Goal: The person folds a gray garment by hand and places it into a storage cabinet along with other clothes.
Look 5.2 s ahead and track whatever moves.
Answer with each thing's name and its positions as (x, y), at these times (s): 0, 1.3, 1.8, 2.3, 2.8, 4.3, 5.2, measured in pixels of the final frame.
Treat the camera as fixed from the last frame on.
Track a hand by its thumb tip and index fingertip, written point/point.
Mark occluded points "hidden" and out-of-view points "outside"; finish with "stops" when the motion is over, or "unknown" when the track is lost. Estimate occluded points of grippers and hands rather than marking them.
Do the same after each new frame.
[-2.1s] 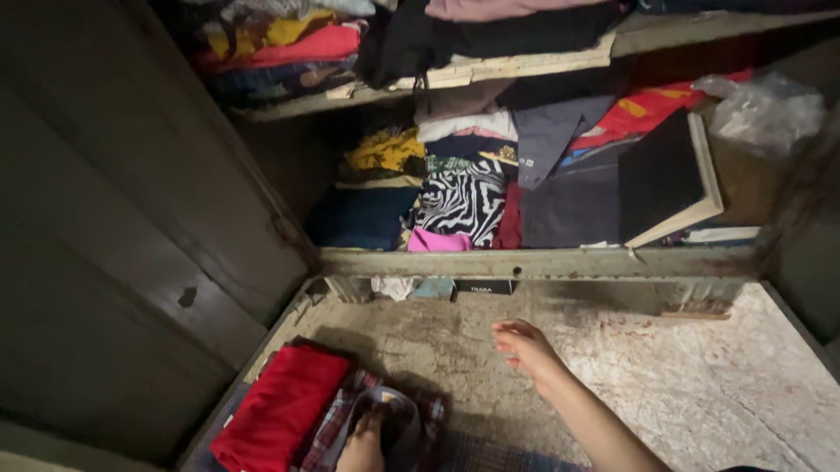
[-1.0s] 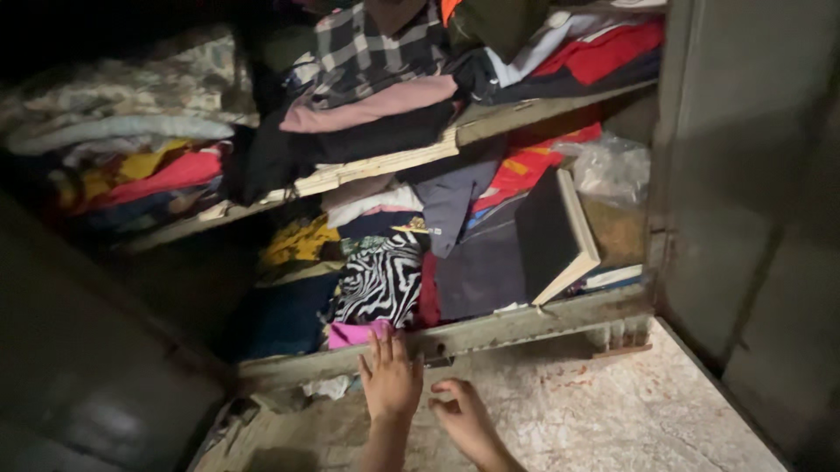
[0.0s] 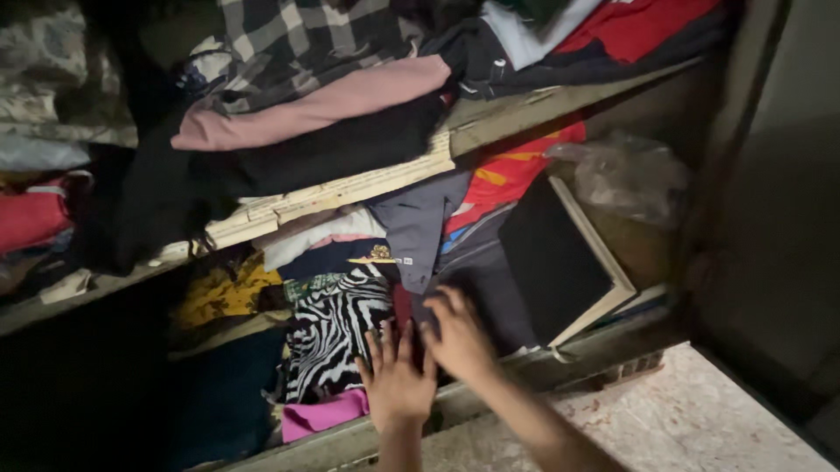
gray garment: (417, 223) (436, 273) (426, 272) (427, 278) (398, 448) outside outside
left hand: (428, 350)/(406, 321) (429, 362)/(411, 360) (428, 363)/(395, 337) (436, 353)/(407, 328) (408, 380)/(378, 355) outside outside
right hand: (427, 325)/(429, 302) (404, 346)/(410, 363) (448, 326)/(446, 277) (406, 363)/(400, 338) (555, 432)/(508, 430) outside outside

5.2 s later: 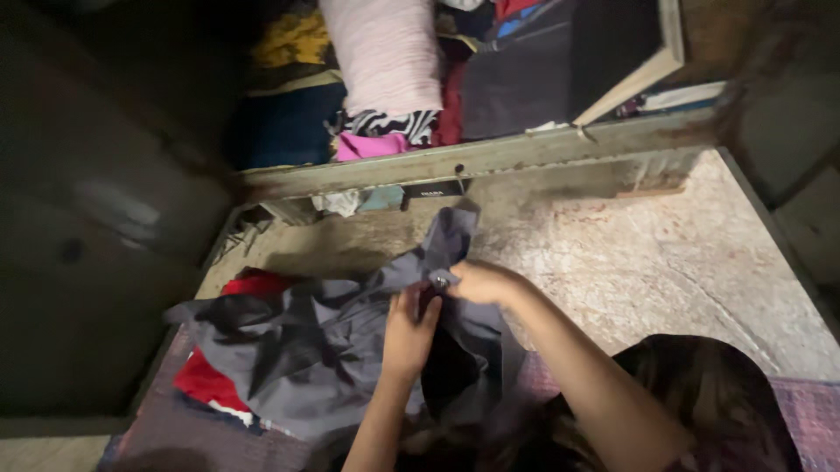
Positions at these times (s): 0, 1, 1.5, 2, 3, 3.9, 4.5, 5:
gray garment: (367, 344) (353, 360) (353, 365) (330, 377) (312, 348) (326, 353) (317, 351) (314, 350)
left hand: (435, 303)/(422, 287) (346, 403)/(340, 407) (404, 321)/(413, 348) (346, 340)/(343, 342) (373, 323)/(376, 328) (389, 330)/(388, 338) (380, 329)/(386, 345) (380, 328)/(383, 342)
right hand: (448, 291)/(456, 282) (439, 311)/(422, 300) (434, 322)/(435, 322) (399, 317)/(409, 310) (395, 329)/(380, 300) (400, 321)/(393, 309) (402, 325)/(395, 318) (397, 321)/(390, 308)

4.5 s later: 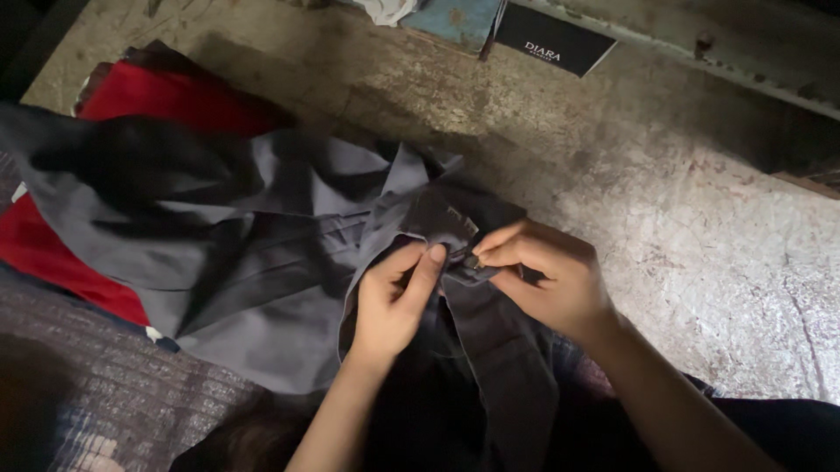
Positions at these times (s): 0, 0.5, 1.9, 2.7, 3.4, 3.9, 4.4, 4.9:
left hand: (441, 254)/(437, 278) (448, 258)/(441, 278) (466, 274)/(453, 272) (468, 272)/(453, 274) (469, 272)/(457, 272) (470, 270)/(458, 267) (444, 244)/(431, 261) (436, 238)/(438, 251)
right hand: (489, 267)/(489, 257) (488, 260)/(486, 237) (493, 252)/(494, 227) (494, 254)/(496, 229) (494, 254)/(496, 229) (476, 290)/(487, 250) (500, 295)/(495, 286) (490, 292)/(493, 291)

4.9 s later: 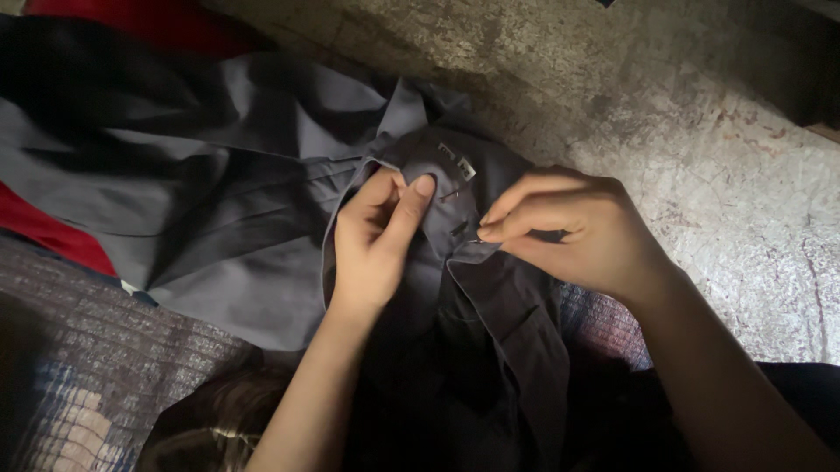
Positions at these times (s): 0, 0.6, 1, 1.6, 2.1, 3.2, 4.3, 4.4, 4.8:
left hand: (430, 182)/(432, 196) (441, 194)/(428, 210) (442, 196)/(432, 211) (436, 190)/(439, 193) (440, 187)/(430, 198) (447, 210)/(442, 252) (452, 213)/(444, 246) (454, 213)/(455, 240) (458, 222)/(457, 244)
right hand: (489, 239)/(493, 237) (489, 235)/(492, 230) (486, 226)/(494, 192) (466, 275)/(480, 226) (470, 263)/(482, 248) (483, 253)/(489, 253) (484, 246)/(482, 218) (477, 248)/(486, 225) (493, 245)/(513, 243)

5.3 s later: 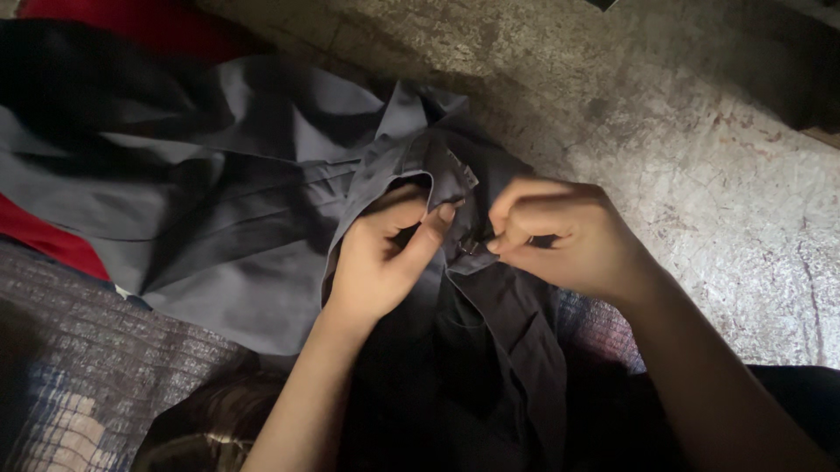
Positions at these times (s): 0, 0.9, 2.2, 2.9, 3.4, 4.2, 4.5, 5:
left hand: (450, 214)/(429, 242) (458, 223)/(446, 241) (448, 240)/(443, 228) (441, 251)/(429, 247) (448, 265)/(445, 256) (456, 254)/(444, 267) (456, 239)/(447, 245) (452, 238)/(452, 251)
right hand: (491, 252)/(517, 254) (480, 234)/(475, 220) (484, 232)/(487, 216) (494, 245)/(512, 237) (493, 234)/(493, 219) (485, 235)/(476, 226) (475, 251)/(484, 209) (492, 252)/(479, 221)

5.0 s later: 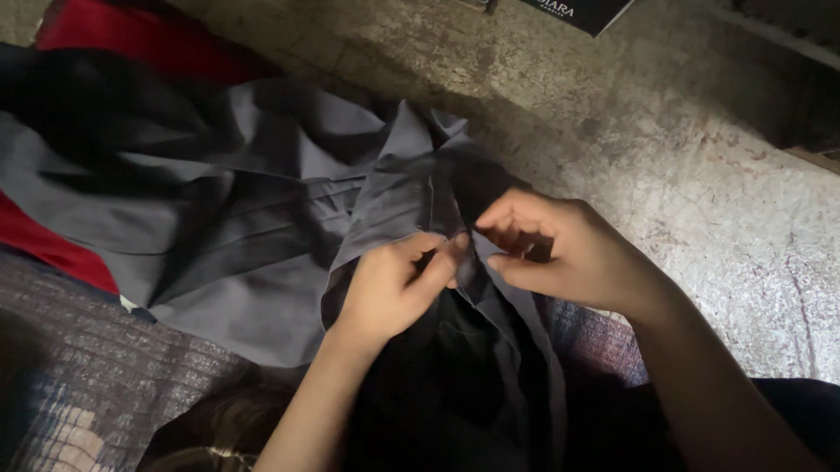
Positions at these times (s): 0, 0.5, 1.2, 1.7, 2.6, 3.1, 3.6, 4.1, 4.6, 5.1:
gray garment: (318, 227) (319, 229) (320, 232) (320, 236) (337, 280) (344, 270) (309, 244) (317, 229) stops
left hand: (454, 253)/(454, 265) (450, 242)/(449, 267) (436, 222)/(431, 260) (440, 232)/(437, 261) (411, 357)/(401, 297) (449, 240)/(423, 227) (431, 215)/(431, 203) (445, 218)/(441, 237) (457, 236)/(461, 231) (454, 238)/(454, 234)
right hand: (493, 267)/(481, 237) (486, 266)/(479, 253) (488, 262)/(472, 252) (487, 259)/(463, 220) (565, 142)/(562, 117) (510, 275)/(503, 250) (492, 292)/(472, 262) (502, 226)/(515, 225) (511, 223)/(515, 219) (499, 225)/(493, 203)

